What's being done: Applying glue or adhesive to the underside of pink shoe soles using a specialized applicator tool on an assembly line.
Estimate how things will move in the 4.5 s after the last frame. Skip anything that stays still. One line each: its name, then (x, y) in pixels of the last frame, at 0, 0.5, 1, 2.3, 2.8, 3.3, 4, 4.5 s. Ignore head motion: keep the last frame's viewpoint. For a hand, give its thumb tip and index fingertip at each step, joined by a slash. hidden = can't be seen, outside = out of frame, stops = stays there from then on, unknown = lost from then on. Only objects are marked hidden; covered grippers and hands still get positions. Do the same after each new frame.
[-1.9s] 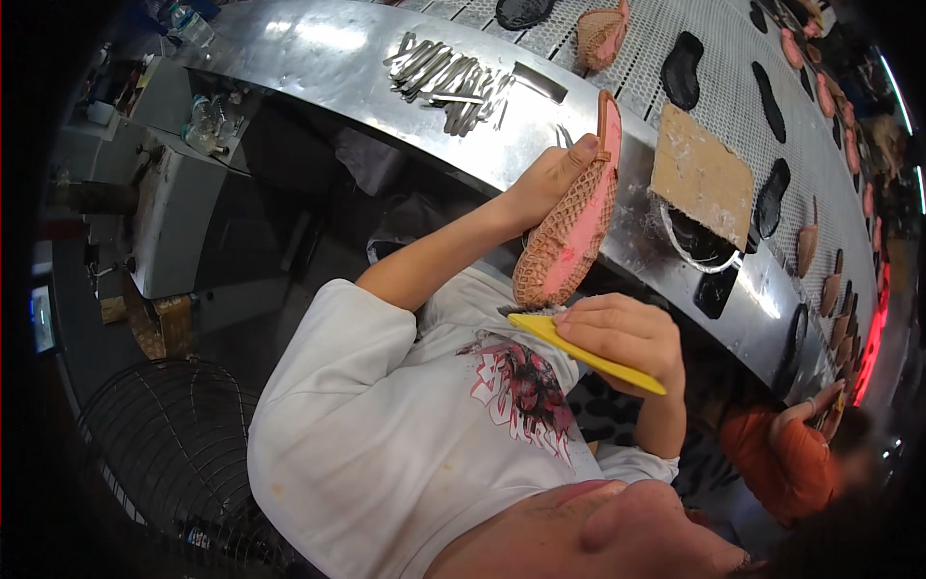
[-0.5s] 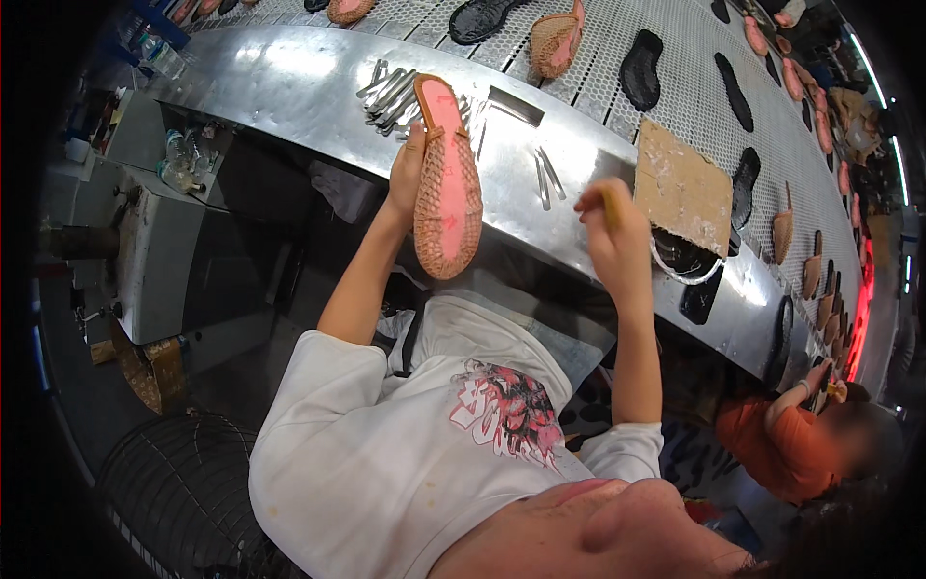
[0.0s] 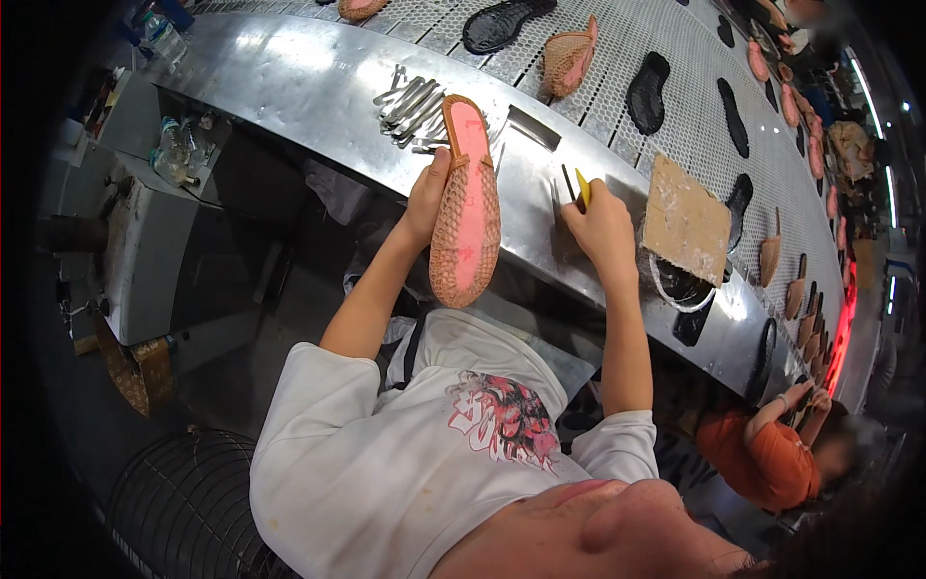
yellow glue brush: (583, 188) (576, 254) (591, 299) (737, 341) (737, 343) (755, 341) (746, 300) (691, 294)
woven tan shoe with pink underside: (464, 206) (512, 233) (532, 246) (647, 108) stops
woven tan shoe with pink underside: (768, 256) (768, 256) (768, 256) (768, 256) (775, 262) (775, 310) (622, 378) (566, 260)
thin metal shank strip: (569, 184) (556, 199) (550, 211) hidden (729, 175) hidden hidden hidden
left hand: (439, 146)/(481, 169) (489, 173)/(533, 202) (520, 184)/(565, 214) (713, 107)/(706, 109) (770, 233)/(760, 215) (750, 252)/(742, 242) (599, 312)/(622, 330) (541, 196)/(557, 217)
right hand: (577, 206)/(587, 204) (568, 240)/(576, 212) (561, 294)/(571, 252) (736, 348)/(739, 341) (734, 347)/(737, 341) (752, 352)/(747, 331) (754, 326)/(742, 294) (693, 299)/(693, 295)

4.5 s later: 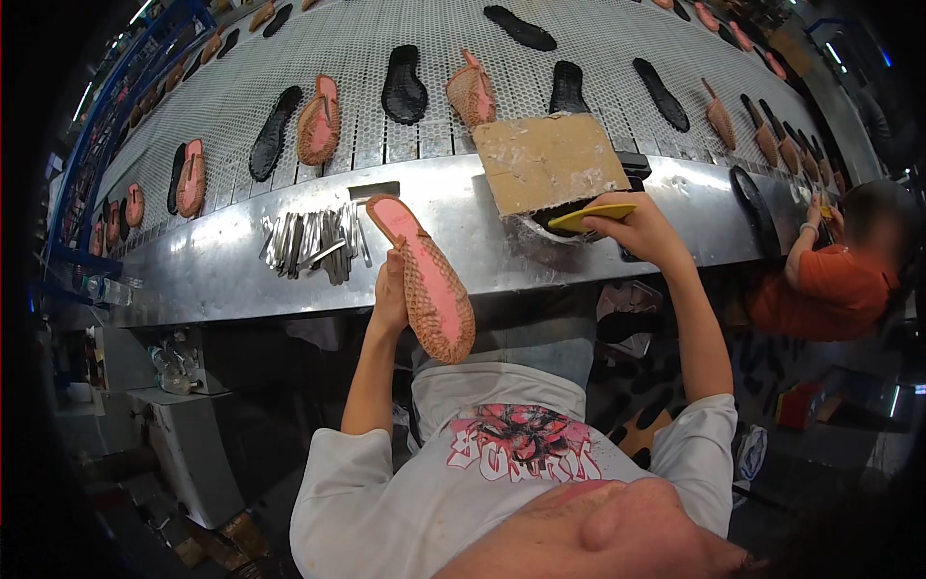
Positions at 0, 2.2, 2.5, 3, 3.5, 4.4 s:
yellow glue brush: (586, 217) (613, 196) (621, 201) (582, 343) (558, 393) (583, 283)
woven tan shoe with pink underside: (430, 284) (465, 270) (464, 281) (509, 320) (500, 307) (492, 312)
left hand: (383, 248)/(425, 249) (420, 239)/(456, 241) (417, 240)/(458, 238) (481, 236)/(528, 246) (485, 218)/(522, 239) (466, 226)/(516, 233)
right hand: (590, 220)/(591, 216) (616, 185)/(611, 184) (640, 184)/(616, 175) (570, 331)/(564, 323) (556, 368)/(540, 352) (573, 292)/(567, 282)

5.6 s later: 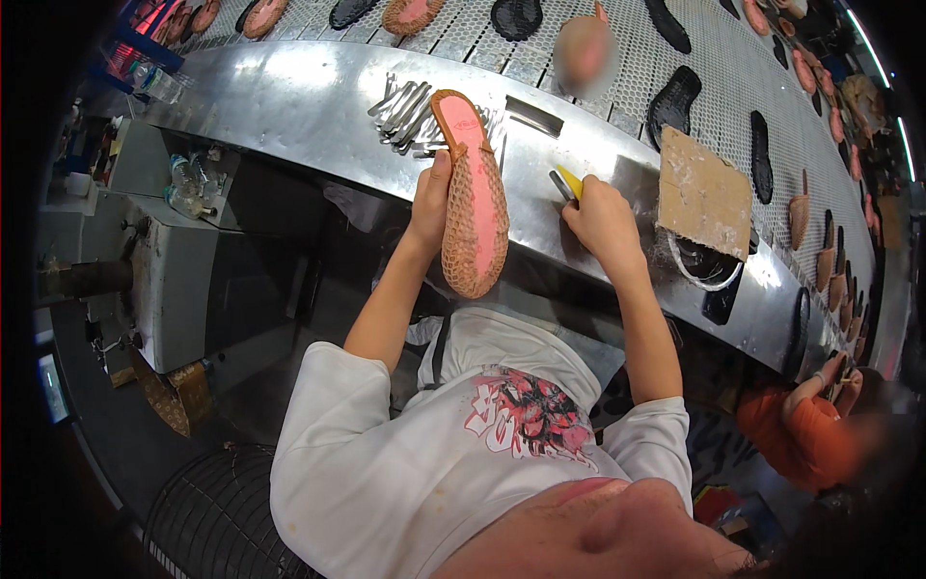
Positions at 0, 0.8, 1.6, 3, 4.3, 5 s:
yellow glue brush: (569, 182) (613, 262) (740, 335) (766, 298) (777, 265) (729, 271)
woven tan shoe with pink underside: (472, 198) (545, 231) (623, 146) (685, 98) stops
woven tan shoe with pink underside: (799, 214) (799, 214) (799, 214) (813, 237) (633, 369) (613, 262)
thin metal shank strip: (560, 187) (578, 186) (617, 101) hidden hidden hidden
left hand: (437, 150)/(481, 165) (520, 175)/(565, 203) (614, 72)/(634, 101) (783, 170)/(768, 159) (617, 289)/(650, 310) (579, 192)/(596, 208)
right hand: (574, 202)/(587, 199) (594, 239)/(603, 206) (789, 317)/(733, 283) (772, 301)/(760, 287) (789, 289)/(772, 253) (725, 276)/(725, 266)

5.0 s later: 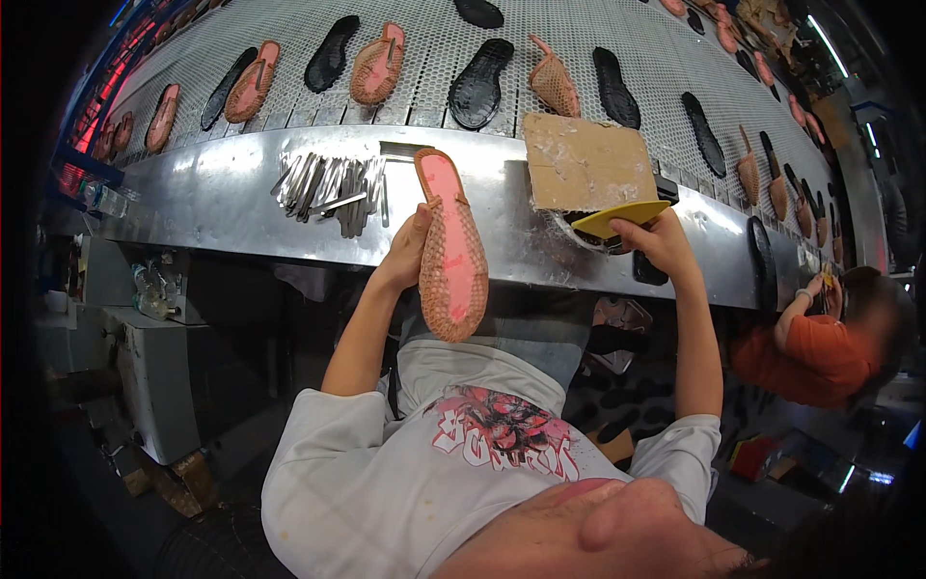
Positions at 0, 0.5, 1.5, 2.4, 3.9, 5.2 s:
yellow glue brush: (616, 219) (625, 212) (568, 286) (572, 291) (421, 262) (576, 270)
woven tan shoe with pink underside: (450, 249) (444, 244) (490, 285) (483, 274) (308, 264) (485, 296)
thin metal shank strip: hidden hidden hidden hidden (410, 222) (505, 235)
left hand: (419, 200)/(457, 208) (405, 191)/(453, 205) (479, 200)/(525, 230) (462, 182)/(512, 213) (290, 221)/(323, 214) (446, 229)/(500, 242)
right hand: (613, 225)/(613, 216) (623, 213)/(620, 215) (558, 299)/(546, 288) (563, 302)/(551, 294) (429, 274)/(428, 246) (530, 242)/(535, 222)

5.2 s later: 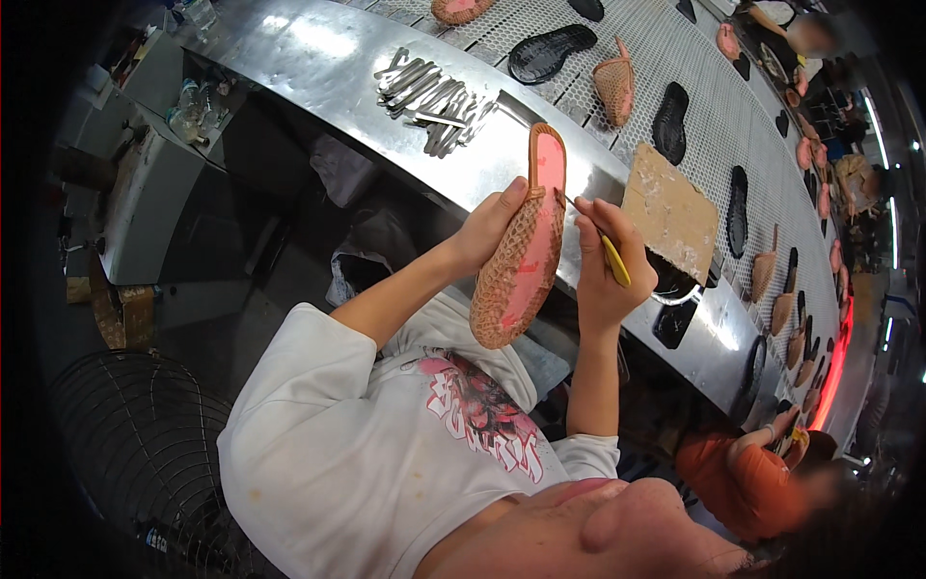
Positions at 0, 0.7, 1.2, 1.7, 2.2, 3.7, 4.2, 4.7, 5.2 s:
yellow glue brush: (615, 261) (568, 287) (584, 295) (574, 298) (716, 332) (724, 320) (732, 326) (702, 293) (731, 315)
woven tan shoe with pink underside: (524, 246) (532, 243) (545, 247) (536, 257) (519, 220) (667, 124) stops
woven tan shoe with pink underside: (762, 271) (762, 271) (762, 271) (762, 271) (762, 271) (780, 279) (806, 346) (622, 391) (576, 257)
thin metal shank strip: (570, 201) (557, 208) (573, 229) (572, 232) (547, 205) hidden hidden hidden hidden
left hand: (517, 174)/(552, 212) (526, 175)/(567, 214) (549, 180)/(586, 220) (549, 192)/(583, 229) (531, 148)/(557, 189) (747, 212)/(741, 209) (738, 201)/(735, 207) (599, 346)/(607, 360) (538, 190)/(567, 217)
right hand: (587, 219)/(601, 203) (553, 281)/(560, 247) (568, 284)/(583, 243) (568, 293)/(578, 251) (754, 316)/(718, 286) (730, 321)/(717, 315) (739, 325)/(721, 318) (714, 310)/(689, 276) (734, 311)/(727, 299)

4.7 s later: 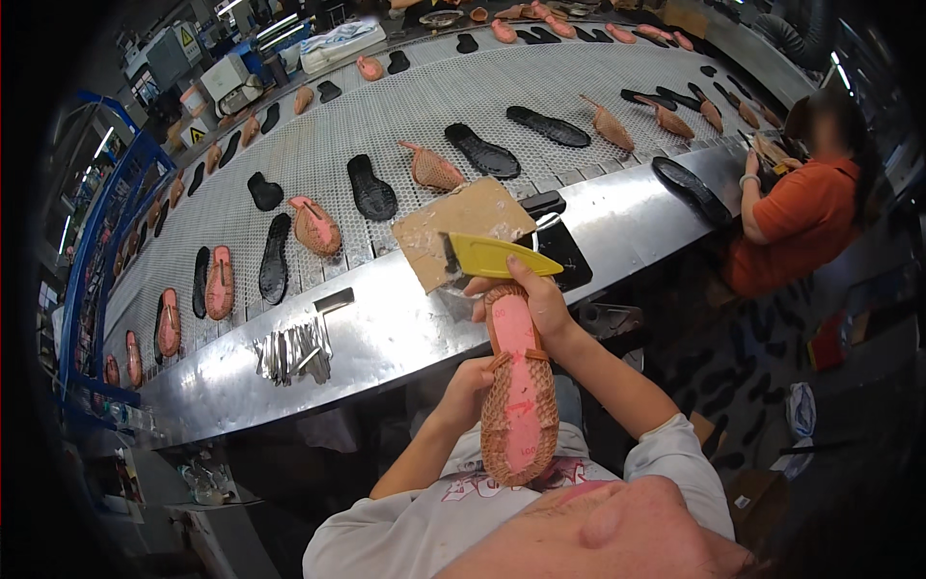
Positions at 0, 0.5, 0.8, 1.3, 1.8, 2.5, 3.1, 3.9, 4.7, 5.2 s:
yellow glue brush: (496, 258) (541, 228) (490, 271) (484, 257) (432, 325) (419, 390) (420, 387) (414, 387) (307, 348) (309, 328)
woven tan shoe with pink underside: (518, 391) (374, 372) (349, 372) (347, 370) (331, 403) (316, 411) (299, 413) (324, 411) (272, 416) (262, 417)
thin metal shank strip: hidden hidden hidden hidden hidden hidden hidden hidden (304, 365) (283, 360)
left hand: (491, 377)/(522, 371) (355, 348)/(400, 331) (328, 351)/(366, 341) (331, 346)/(374, 342) (345, 341)/(394, 340) (355, 327)/(399, 330) (336, 324)/(383, 325) (347, 346)/(386, 353) (259, 406)/(276, 380) (258, 400)/(280, 375)
right hand: (516, 252)/(477, 263) (534, 226)/(527, 224) (489, 278)/(488, 269) (476, 251)/(479, 249) (425, 336)/(422, 327) (419, 391)/(400, 377) (414, 395)/(411, 390) (408, 392)/(396, 387) (316, 354)/(313, 343) (301, 354)/(298, 346)

